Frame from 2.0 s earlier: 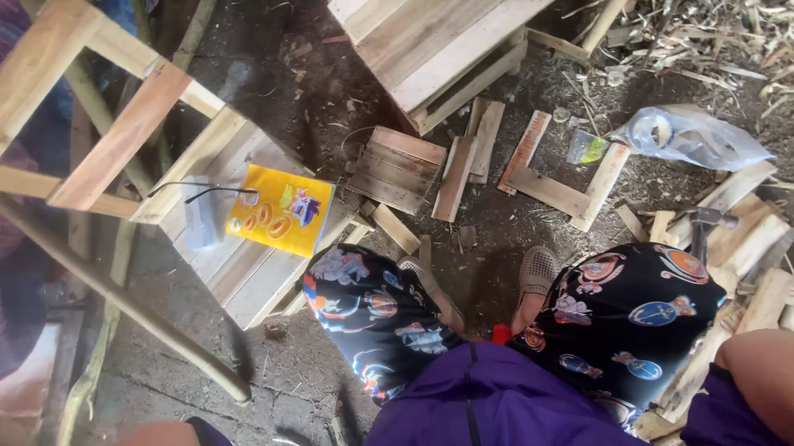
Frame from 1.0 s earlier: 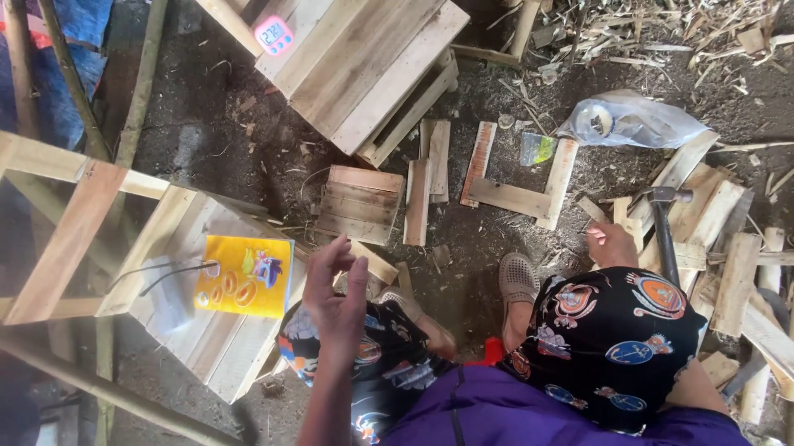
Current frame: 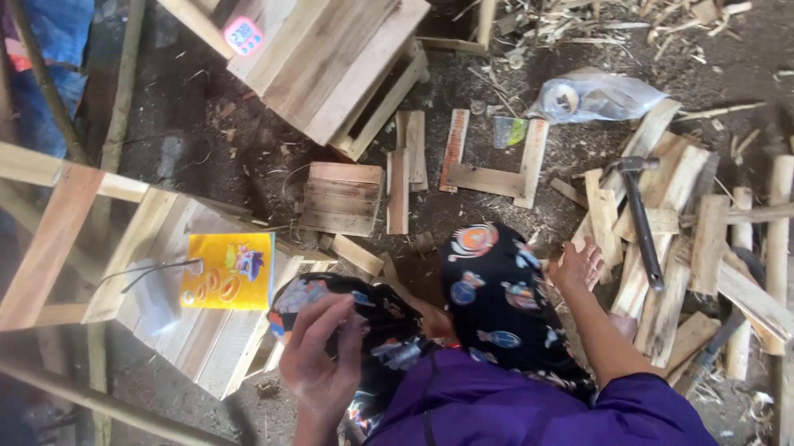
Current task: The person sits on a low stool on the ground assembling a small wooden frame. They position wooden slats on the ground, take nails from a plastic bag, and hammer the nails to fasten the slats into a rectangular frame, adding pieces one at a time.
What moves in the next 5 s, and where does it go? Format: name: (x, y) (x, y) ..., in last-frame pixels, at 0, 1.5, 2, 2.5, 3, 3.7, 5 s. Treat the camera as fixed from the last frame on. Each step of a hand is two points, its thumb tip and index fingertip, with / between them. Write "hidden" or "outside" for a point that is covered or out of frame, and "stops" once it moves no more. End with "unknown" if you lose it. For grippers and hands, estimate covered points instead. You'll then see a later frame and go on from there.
short pale wooden slat: (708, 244) (708, 244) (752, 250) (724, 212) (665, 220) stops
wide weathered wooden plank: (756, 301) (756, 301) (756, 301) (756, 301) (760, 301) (659, 190) (463, 139)
left hand: (355, 319)/(349, 304) (374, 307)/(371, 292) (392, 295)/(390, 279) (407, 276)/(403, 261) (391, 267)/(389, 253) (468, 223)/(465, 191) (390, 112)/(392, 110)
right hand: (555, 254)/(573, 241) (616, 297)/(637, 288) (708, 282)/(756, 278) (692, 250)/(693, 241) (729, 306)/(760, 276) (662, 221)/(671, 217) (538, 148)/(532, 133)

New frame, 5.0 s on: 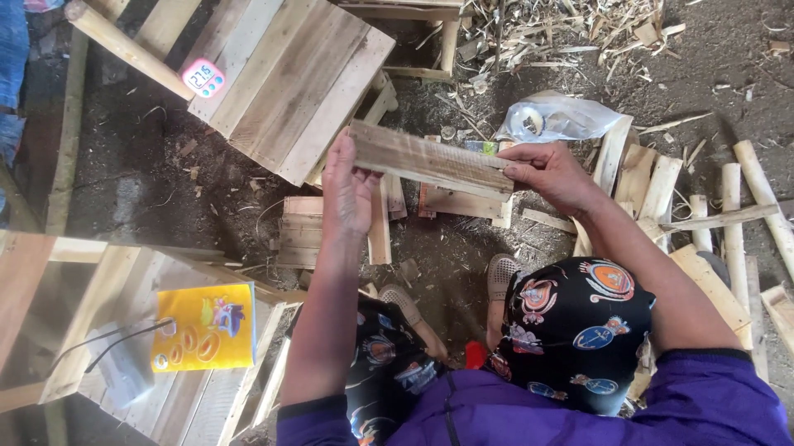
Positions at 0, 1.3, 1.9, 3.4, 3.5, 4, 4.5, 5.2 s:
wide weathered wooden plank: (432, 161) (401, 152) (457, 225) (450, 268) (457, 267) (331, 197) (346, 262) (348, 264)
left hand: (355, 141)/(357, 136) (409, 163)/(401, 145) (467, 218)/(479, 206) (457, 228)/(478, 220) (461, 231)/(476, 220) (404, 233)/(383, 194) (380, 255)/(365, 230) (371, 263)/(358, 239)
right hand: (506, 170)/(499, 155) (477, 182)/(475, 161) (459, 144)/(455, 130) (480, 197)/(490, 202) (481, 202)/(490, 204) (511, 176)/(502, 170) (523, 181)/(521, 175) (519, 199)/(522, 192)

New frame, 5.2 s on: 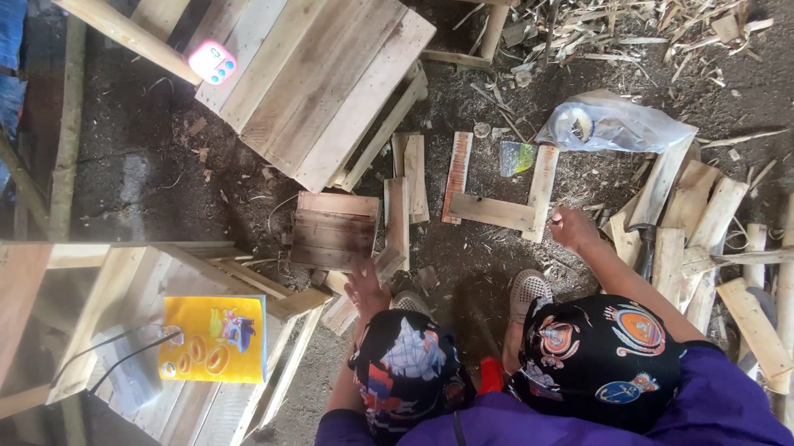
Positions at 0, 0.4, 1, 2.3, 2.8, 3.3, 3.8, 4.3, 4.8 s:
wide weathered wooden plank: (361, 291) (378, 301) (383, 296) (387, 291) stops
left hand: (385, 288)/(373, 261) (396, 301)/(379, 277) (396, 304)/(380, 275) (410, 246)/(412, 216) (481, 223)/(493, 191) (483, 218)/(491, 196) (481, 215)/(488, 194) (481, 218)/(489, 195) (461, 189)/(463, 159)
right hand: (552, 229)/(555, 221) (562, 229)/(568, 221) (531, 231)/(546, 201) (533, 233)/(554, 197) (530, 234)/(557, 207) (527, 231)/(552, 202) (527, 228)/(549, 200) (525, 226)/(547, 195) (532, 213)/(550, 188)

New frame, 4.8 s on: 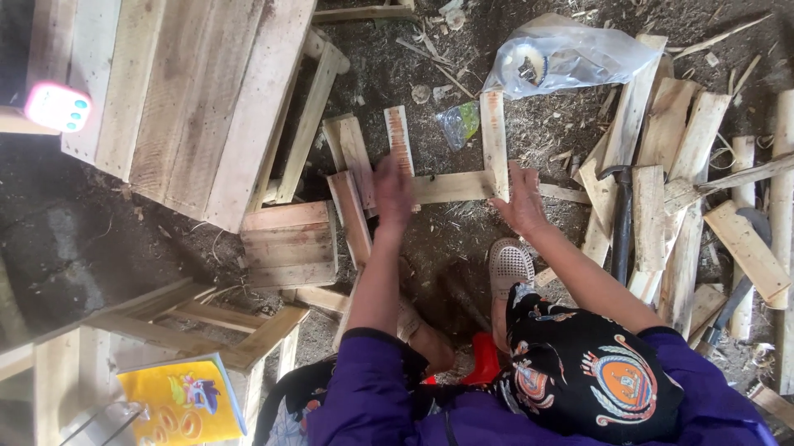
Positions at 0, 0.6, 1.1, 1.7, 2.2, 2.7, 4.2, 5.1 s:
plain brown wooden slat: (450, 187) (449, 186) (451, 184) (458, 180) (466, 168) (468, 161) (457, 157) (457, 157)
pale slat with orange tip: (495, 145) (492, 142) (494, 143) (499, 127) stops
clear plastic bag of nails: (567, 59) (567, 59) (567, 59) (567, 59) (579, 40) (586, 32) (579, 33) (579, 33)
left hand: (409, 179)/(402, 147) (414, 202)/(405, 169) (416, 202)/(407, 170) (427, 187)/(418, 156) (451, 171)/(449, 136) (470, 165)/(472, 129) stops
right hand: (492, 192)/(507, 158) (499, 197)/(502, 164) (496, 190)/(494, 162) (540, 65)/(537, 64) (550, 53)/(561, 38) (566, 65)/(574, 46) (562, 39)/(557, 43) (557, 53)/(552, 49)

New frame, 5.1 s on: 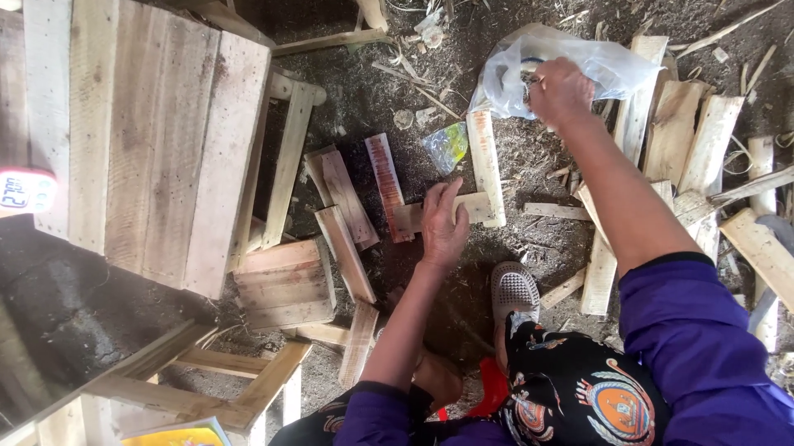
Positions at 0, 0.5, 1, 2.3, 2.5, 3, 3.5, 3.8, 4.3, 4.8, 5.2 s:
claw hammer: (613, 312) (613, 312) (613, 312) (613, 312) (613, 312) (613, 312) (613, 312) (613, 312) (613, 312) (613, 312) (612, 264)
small metal nail: hidden hidden hidden hidden hidden (533, 112) (530, 111) (491, 197) (480, 215) (470, 208) (475, 208)
left hand: (460, 209)/(459, 179) (457, 208)/(456, 179) (458, 209)/(456, 180) (460, 212)/(458, 184) (458, 209)/(457, 182) (467, 204)/(466, 176) (469, 200)/(466, 170) (486, 211)/(493, 193) (479, 220)/(481, 212) (466, 205)/(465, 204) (474, 207)/(472, 207)
right hand: (542, 82)/(537, 77) (550, 81)/(538, 78) (549, 75)/(541, 80) (546, 86)/(544, 81) (546, 81)/(545, 84) (542, 93)/(541, 94) (536, 109)/(536, 106) (497, 195)/(503, 194) (482, 215)/(489, 214) (584, 240)/(591, 230) (596, 258)/(618, 236)

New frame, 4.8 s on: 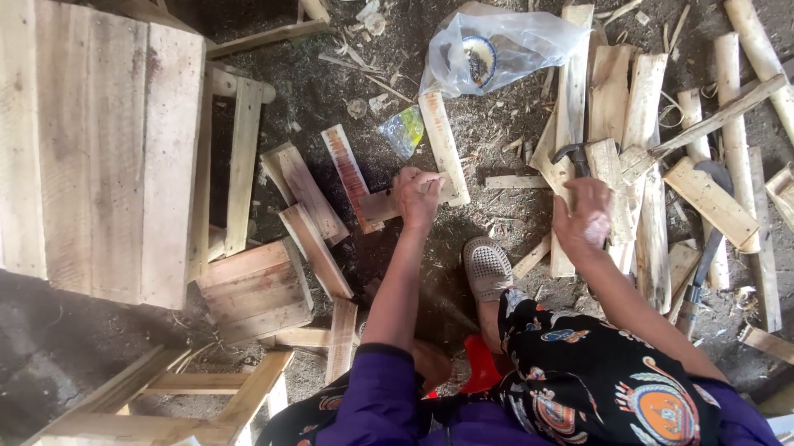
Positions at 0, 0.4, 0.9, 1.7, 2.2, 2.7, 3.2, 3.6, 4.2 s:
claw hammer: (581, 176) (587, 199) (585, 195) (577, 192) (561, 185) (491, 197) (466, 194) (463, 195) (458, 199)
left hand: (436, 179)/(434, 178) (444, 179)/(442, 179) (444, 179)/(442, 177) (442, 180)/(443, 179) (442, 186)/(444, 184) (447, 189)/(446, 190) stops
right hand: (555, 194)/(560, 183) (568, 211)/(586, 185) (574, 214)/(593, 187) (580, 202)/(595, 175) (549, 193)/(558, 178) (485, 226)/(492, 206) (472, 222)/(477, 202) stops

